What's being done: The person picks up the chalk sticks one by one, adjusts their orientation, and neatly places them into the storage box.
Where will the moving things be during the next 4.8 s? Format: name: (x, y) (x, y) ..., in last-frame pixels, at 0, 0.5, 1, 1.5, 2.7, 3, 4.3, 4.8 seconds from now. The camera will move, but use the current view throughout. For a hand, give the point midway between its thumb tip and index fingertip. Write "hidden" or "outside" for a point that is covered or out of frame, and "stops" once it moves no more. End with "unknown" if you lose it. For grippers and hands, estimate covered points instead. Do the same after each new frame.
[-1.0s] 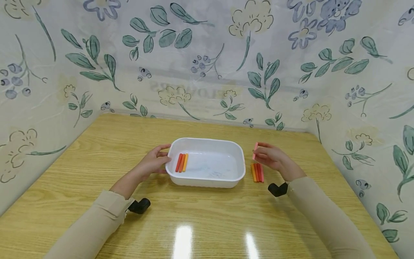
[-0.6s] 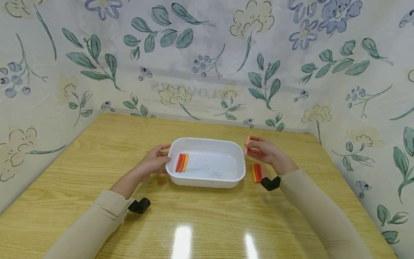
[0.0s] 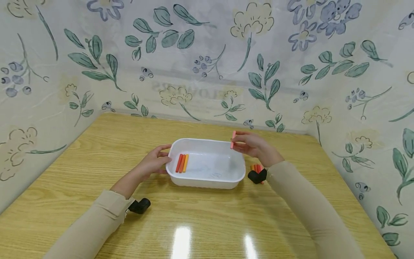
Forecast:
light pink chalk stick: (233, 140) (218, 138) (204, 140) (194, 148) (189, 163) stops
right hand: (222, 136) (206, 136) (193, 140) (182, 148) (182, 159) (185, 150) (219, 138) (237, 146)

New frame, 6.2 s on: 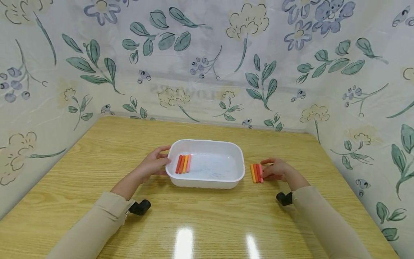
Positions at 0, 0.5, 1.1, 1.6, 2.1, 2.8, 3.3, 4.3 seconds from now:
pink chalk stick: (261, 173) (262, 172) (259, 161) (250, 154) (241, 147) (221, 140) (208, 140) (194, 154)
right hand: (249, 168) (250, 166) (249, 155) (241, 148) (232, 141) (212, 135) (198, 136) (183, 154)

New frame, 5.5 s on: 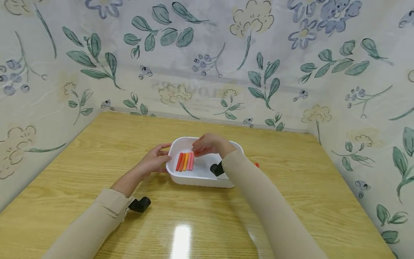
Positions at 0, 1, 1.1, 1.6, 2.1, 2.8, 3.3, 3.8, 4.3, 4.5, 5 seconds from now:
red chalk stick: (257, 165) (257, 165) (257, 165) (257, 165) (257, 165) (258, 172) (260, 172) (261, 165) (255, 153) (251, 150) (239, 143)
right hand: (183, 147) (207, 137) (211, 137) (237, 143) (249, 153) (247, 168) (247, 167) (249, 158) (244, 148) (241, 145) (229, 138)

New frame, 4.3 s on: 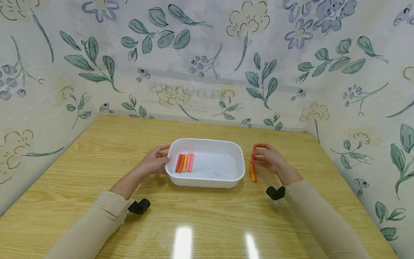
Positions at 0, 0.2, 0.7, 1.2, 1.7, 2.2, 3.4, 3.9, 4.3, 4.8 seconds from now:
red chalk stick: (253, 153) (249, 150) (238, 143) (224, 140) (210, 141) (199, 150) (194, 163) stops
right hand: (243, 148) (240, 145) (228, 138) (215, 135) (199, 138) (188, 147) (186, 160) (187, 147) (193, 141) (206, 138)

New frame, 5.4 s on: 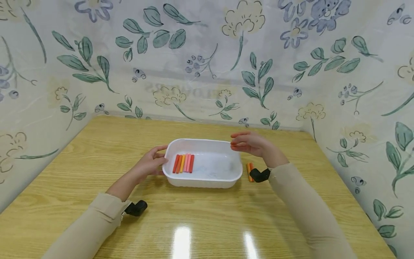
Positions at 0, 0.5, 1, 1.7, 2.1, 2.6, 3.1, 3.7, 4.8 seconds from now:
orange chalk stick: (252, 170) (252, 170) (252, 170) (251, 172) (253, 172) (255, 162) (249, 152) (236, 144) (206, 144)
right hand: (221, 139) (237, 147) (244, 159) (240, 169) (241, 167) (245, 157) (239, 148) (226, 139) (195, 143)

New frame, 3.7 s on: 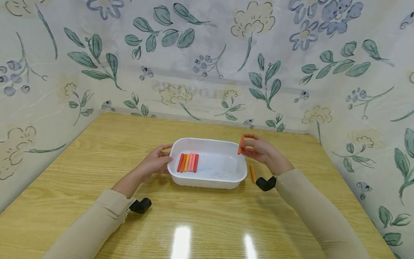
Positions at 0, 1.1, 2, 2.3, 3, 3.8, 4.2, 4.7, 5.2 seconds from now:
orange chalk stick: (241, 145) (211, 144) (201, 158) (199, 162) stops
right hand: (231, 139) (200, 142) (189, 158) (188, 162) (190, 150) (209, 140) (224, 143) (239, 149) (242, 161)

